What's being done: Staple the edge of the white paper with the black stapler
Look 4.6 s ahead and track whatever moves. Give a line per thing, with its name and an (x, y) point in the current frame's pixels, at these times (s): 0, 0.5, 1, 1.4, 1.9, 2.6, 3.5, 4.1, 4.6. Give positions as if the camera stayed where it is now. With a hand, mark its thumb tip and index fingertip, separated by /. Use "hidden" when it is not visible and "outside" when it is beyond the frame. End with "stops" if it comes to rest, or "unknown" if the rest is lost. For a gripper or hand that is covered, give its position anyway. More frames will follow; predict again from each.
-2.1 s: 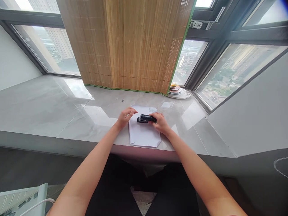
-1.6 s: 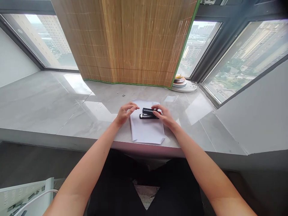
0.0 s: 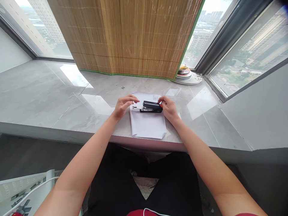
black stapler: (152, 107) (152, 107) (150, 101) (149, 102) (151, 110) stops
small strip of staples: hidden hidden hidden hidden hidden (139, 97) (175, 90) stops
left hand: (133, 102)/(140, 102) (134, 102)/(140, 102) (139, 103)/(141, 99) (137, 103)/(141, 100) (133, 97)/(132, 92) (134, 104)/(134, 93) (123, 97)/(124, 97) (122, 92)/(126, 90) (125, 87)/(126, 87)
right hand: (162, 102)/(158, 103) (151, 109)/(150, 104) (154, 106)/(150, 105) (154, 105)/(150, 104) (150, 110)/(149, 106) (143, 99)/(140, 98) (176, 99)/(174, 102) (175, 98)/(175, 102) (149, 115)/(147, 106)

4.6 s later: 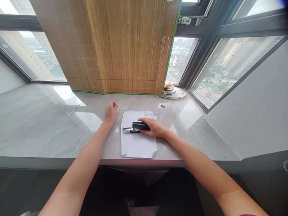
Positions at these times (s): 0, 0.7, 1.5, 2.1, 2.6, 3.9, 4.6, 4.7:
black stapler: (141, 127) (146, 120) (145, 120) (145, 120) (145, 119) (164, 110) (161, 113) (160, 112)
white paper sheets: (139, 134) (139, 134) (139, 134) (139, 134) (139, 134) (141, 137) (143, 138) (144, 138)
left hand: (117, 106)/(118, 106) (131, 111)/(134, 106) (136, 122)/(137, 121) (137, 121)/(137, 121) (136, 122)/(136, 121) (139, 111)/(140, 112) stops
right hand: (141, 132)/(138, 123) (145, 122)/(145, 117) (145, 123)/(144, 117) (146, 123)/(144, 117) (146, 122)/(145, 117) (164, 111)/(162, 105) (158, 113)/(156, 110) (156, 111)/(154, 109)

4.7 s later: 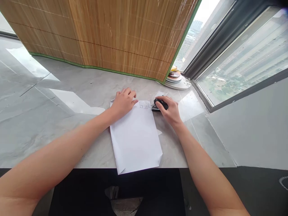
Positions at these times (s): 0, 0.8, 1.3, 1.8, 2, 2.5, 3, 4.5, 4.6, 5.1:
black stapler: (160, 105) (159, 107) (158, 107) (157, 107) (157, 108) (155, 106) (158, 105) (129, 111) (131, 114) (132, 115)
left hand: (137, 100)/(136, 101) (148, 121)/(153, 113) (148, 121)/(153, 113) (149, 121)/(153, 113) (148, 121)/(153, 114) (149, 121)/(153, 114) (148, 120)/(154, 113) (98, 67)/(99, 85) (98, 69)/(98, 85) (98, 70)/(97, 85)
right hand: (157, 103)/(154, 100) (156, 103)/(151, 101) (154, 104)/(149, 102) (154, 105)/(149, 103) (154, 105)/(148, 103) (153, 107)/(146, 106) (160, 100)/(154, 97) (126, 115)/(129, 113) (136, 109)/(139, 115) (155, 106)/(151, 107)

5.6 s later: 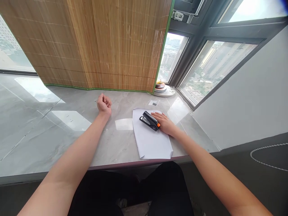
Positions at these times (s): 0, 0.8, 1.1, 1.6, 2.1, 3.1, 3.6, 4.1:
black stapler: (150, 121) (134, 119) (102, 120) (98, 121) (96, 119) (137, 115) (134, 121) (137, 122)
white paper sheets: (151, 134) (135, 133) (101, 136) (98, 136) (98, 136) (131, 133) stops
left hand: (104, 93)/(103, 102) (88, 95)/(88, 103) (67, 116)/(62, 119) (63, 121)/(63, 121) (63, 120)/(62, 120) (118, 119)/(121, 118) stops
right hand: (158, 123)/(149, 116) (131, 110)/(130, 105) (103, 111)/(101, 104) (144, 109)/(144, 113) (97, 124)/(98, 120) (138, 122)/(138, 119) (137, 126)/(134, 120) (148, 121)/(140, 119)

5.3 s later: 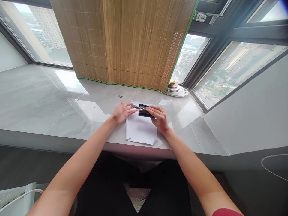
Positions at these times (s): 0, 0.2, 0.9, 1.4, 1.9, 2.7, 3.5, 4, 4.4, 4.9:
black stapler: (145, 111) (144, 112) (147, 116) (146, 115) (146, 115) (146, 115) (146, 115) (153, 106) stops
small strip of staples: (121, 97) (121, 97) (121, 97) (121, 97) (121, 97) (121, 97) hidden hidden (141, 104) (142, 107)
left hand: (126, 99)/(133, 103) (129, 102)/(136, 108) (126, 97)/(127, 99) (131, 106)/(134, 102) (129, 100)/(126, 108) (124, 101)/(127, 106) (122, 99)/(125, 97) (137, 98)/(138, 98) (143, 104)/(143, 102) (144, 108)/(143, 107)
right hand: (149, 113)/(145, 111) (148, 114)/(142, 114) (146, 119)/(145, 114) (130, 109)/(128, 108) (167, 102)/(168, 103) (172, 108)/(171, 108) (154, 110)/(153, 108) stops

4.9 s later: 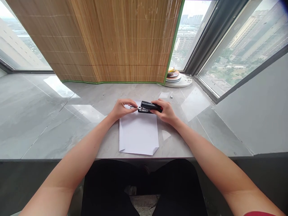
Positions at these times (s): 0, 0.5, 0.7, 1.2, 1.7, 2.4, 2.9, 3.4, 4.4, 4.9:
black stapler: (150, 107) (150, 108) (152, 107) (152, 108) (153, 107) (151, 111) (159, 99) (157, 101) (154, 106) (151, 106)
left hand: (139, 109)/(137, 108) (139, 109)/(136, 108) (138, 109)/(137, 108) (139, 109)/(138, 109) (139, 110)/(137, 109) (141, 114)/(141, 104) (137, 105)/(137, 98) (130, 103)/(131, 105) (145, 120)/(152, 113) (145, 120)/(153, 112)
right hand: (151, 110)/(149, 105) (151, 110)/(150, 105) (152, 109)/(151, 105) (152, 110)/(151, 105) (153, 110)/(151, 105) (153, 112)/(151, 107) (159, 103)/(159, 97) unknown

